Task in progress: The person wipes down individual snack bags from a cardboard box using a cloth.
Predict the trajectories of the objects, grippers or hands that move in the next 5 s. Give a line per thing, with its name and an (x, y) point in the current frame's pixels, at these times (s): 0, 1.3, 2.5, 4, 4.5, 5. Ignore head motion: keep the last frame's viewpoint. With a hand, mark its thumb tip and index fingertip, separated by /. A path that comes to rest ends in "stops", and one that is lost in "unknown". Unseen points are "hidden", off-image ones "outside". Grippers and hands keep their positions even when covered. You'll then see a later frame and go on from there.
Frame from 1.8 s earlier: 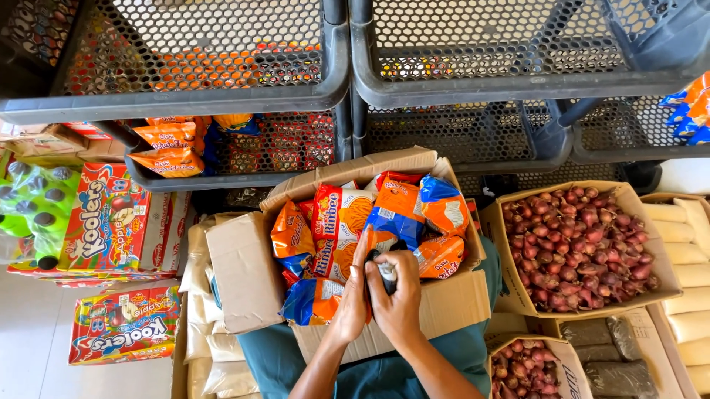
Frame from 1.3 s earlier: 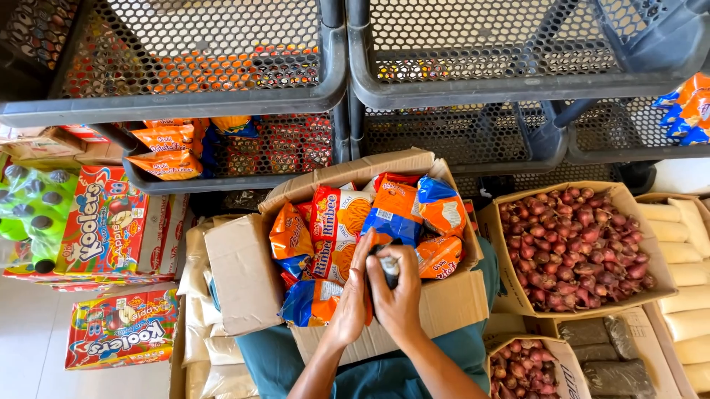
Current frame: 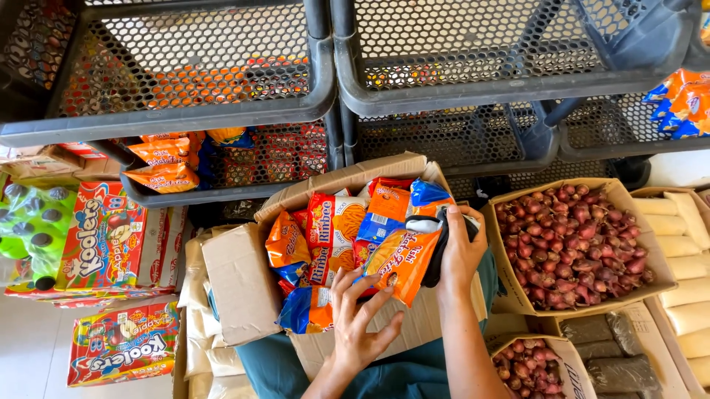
black cloth: (440, 242) (403, 287) (449, 283) (391, 255) (384, 269) (431, 259)
orange and blue Potato Fries bag: (402, 260) (380, 308) (381, 304) (362, 269) (347, 251) (378, 270)
left hand: (397, 311)/(390, 290) (368, 286)/(367, 286) (349, 282)/(348, 285) (347, 266)/(369, 252) (325, 267)/(355, 256) (345, 273)/(348, 237)
right hand: (455, 209)/(454, 212) (384, 298)/(383, 269) (432, 285)/(428, 267) (382, 248)/(388, 229) (368, 279)/(375, 263) (426, 235)/(425, 226)

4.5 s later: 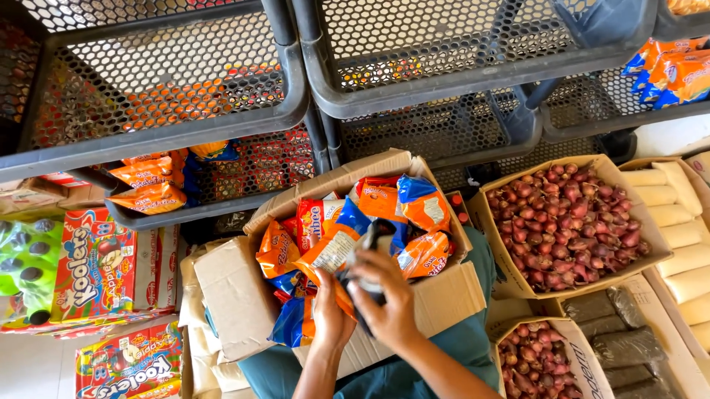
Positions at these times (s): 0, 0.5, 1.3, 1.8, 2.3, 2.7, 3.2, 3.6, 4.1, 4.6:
black cloth: (369, 269) (419, 254) (408, 269) (358, 295) (399, 269) (410, 264) (405, 260) (380, 292) (409, 279) (426, 286)
orange and blue Potato Fries bag: (336, 255) (367, 271) (363, 257) (353, 275) (365, 282) (370, 285) (366, 286) (358, 298) (361, 296) (366, 305)
left hand: (315, 273)/(345, 258) (332, 277)/(333, 242) (347, 270)/(342, 246) (352, 292)/(356, 286) (356, 290)/(362, 276) (354, 292)/(362, 280) (356, 290)/(360, 277) (353, 293)/(354, 285) (338, 292)/(344, 282) (336, 301)/(339, 289)
right hand: (355, 281)/(359, 265) (411, 231)/(409, 222) (410, 251)/(413, 241) (348, 283)/(359, 270) (385, 259)/(398, 246) (398, 254)/(413, 243) (393, 253)/(405, 241) (367, 300)/(373, 272) (395, 285)/(399, 261) (411, 293)/(414, 271)

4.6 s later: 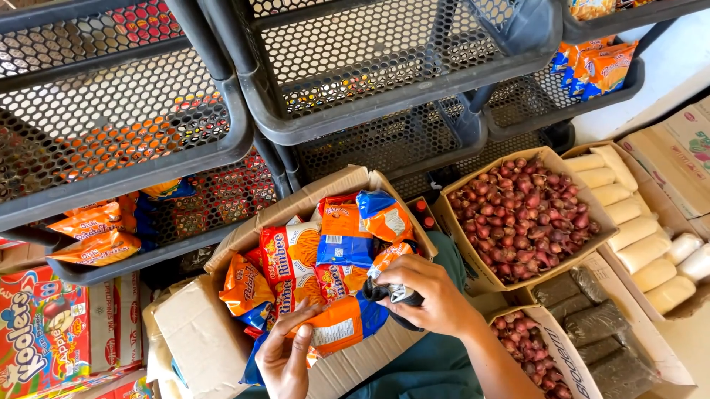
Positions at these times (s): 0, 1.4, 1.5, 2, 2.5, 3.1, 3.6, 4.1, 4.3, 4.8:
black cloth: (394, 296) (386, 301) (382, 301) (371, 323) (386, 289) (366, 295) (394, 292) (409, 287) (396, 295) (405, 299)
orange and blue Potato Fries bag: (338, 325) (335, 324) (334, 318) (350, 326) (358, 305) (337, 307) (344, 303) (347, 290) (347, 294) (364, 300)
left hand: (308, 325)/(311, 311) (293, 326)/(299, 313) (299, 328)/(297, 312) (370, 334)/(349, 291) (363, 307)/(340, 273) (341, 293)/(338, 287) (321, 287)/(320, 283) (333, 292)/(318, 271) (359, 306)/(347, 275) (355, 305)/(354, 299)
right hand: (380, 305)/(379, 283) (377, 308)/(375, 287) (377, 311)/(372, 288) (370, 335)/(359, 311) (383, 283)/(381, 250) (351, 298)/(346, 270) (382, 300)/(376, 272) (401, 296)/(389, 268) (394, 305)/(380, 282) (400, 309)/(388, 284)

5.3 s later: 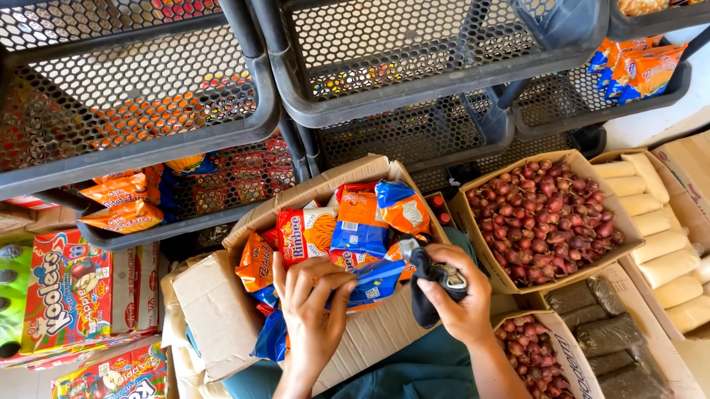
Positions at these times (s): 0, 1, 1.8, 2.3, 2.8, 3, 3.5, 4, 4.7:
black cloth: (433, 285) (402, 280) (402, 266) hidden hidden hidden (373, 292) stops
orange and blue Potato Fries bag: (373, 284) (359, 280) (336, 256) (373, 274) (381, 251) (373, 256) (365, 259) (367, 257) (355, 265)
left hand: (354, 283)/(353, 280) (356, 274)/(360, 261) (294, 263)/(300, 259) (356, 306)/(366, 293) (342, 308)/(340, 280) (325, 275)/(323, 250) (315, 267)/(323, 260) (310, 269)/(319, 268) (294, 271)/(304, 278)
right hand: (415, 284)/(423, 258) (389, 287)/(389, 251) (388, 264)/(394, 242) (415, 232)/(374, 243) (420, 228)/(410, 215) (411, 234)/(403, 220) (401, 238)/(402, 235) (413, 226)/(417, 225) (391, 225)/(392, 226)

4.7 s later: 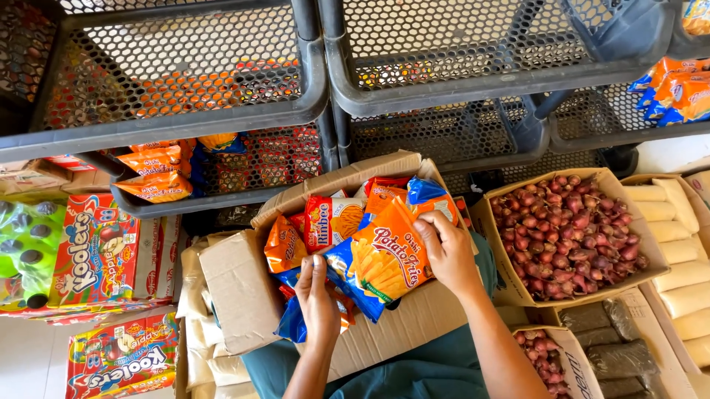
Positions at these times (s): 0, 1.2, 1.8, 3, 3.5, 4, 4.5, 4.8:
orange and blue Potato Fries bag: (379, 259) (351, 241) (340, 240) (217, 163) (216, 155) (225, 153) (219, 152) (219, 152)
left hand: (317, 259)/(327, 267) (348, 275)/(344, 254) (305, 261)/(305, 239) (218, 271)/(220, 245) (212, 274)/(218, 253) (218, 270)/(225, 251) (213, 269)/(219, 250) (227, 266)/(232, 249)
right hand: (419, 223)/(419, 225) (400, 243)/(405, 238) (372, 209)/(373, 205) (235, 157)/(222, 146) (201, 121)/(208, 121) (207, 127)/(210, 117) (221, 152)/(213, 140) (276, 195)/(264, 179)

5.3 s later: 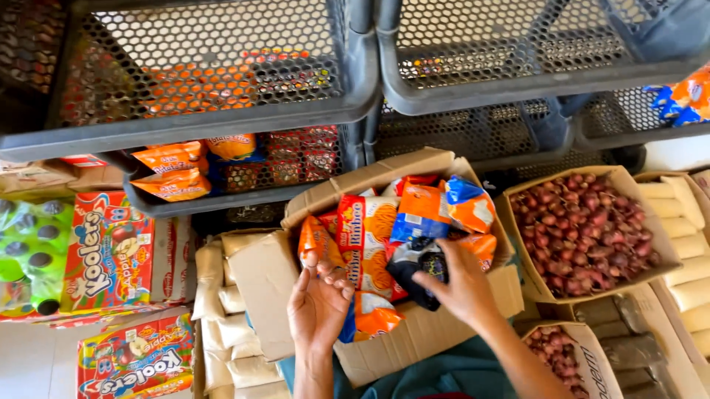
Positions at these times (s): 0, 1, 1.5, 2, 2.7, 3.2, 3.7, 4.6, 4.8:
black cloth: (420, 269) (444, 292) (442, 307) (388, 326) (416, 329) (420, 318) (440, 335) (464, 315) (465, 304)
orange and blue Potato Fries bag: (369, 317) (369, 317) (369, 317) (364, 314) (381, 316) (387, 315) (391, 337) (405, 313) (413, 295)
left hand: (302, 274)/(309, 256) (449, 293)/(427, 255) (317, 344)/(324, 301) (315, 337)/(331, 307) (365, 320)/(357, 292) (369, 315)/(365, 304) (350, 314)/(353, 320) (351, 313)/(358, 322) (370, 328)/(384, 288)
right hand: (421, 271)/(438, 245) (452, 289)/(447, 271) (457, 310)/(453, 284) (394, 338)/(389, 303) (427, 315)/(416, 294) (431, 321)/(425, 285) (448, 332)/(444, 312) (472, 304)/(456, 290) (475, 293)/(458, 280)

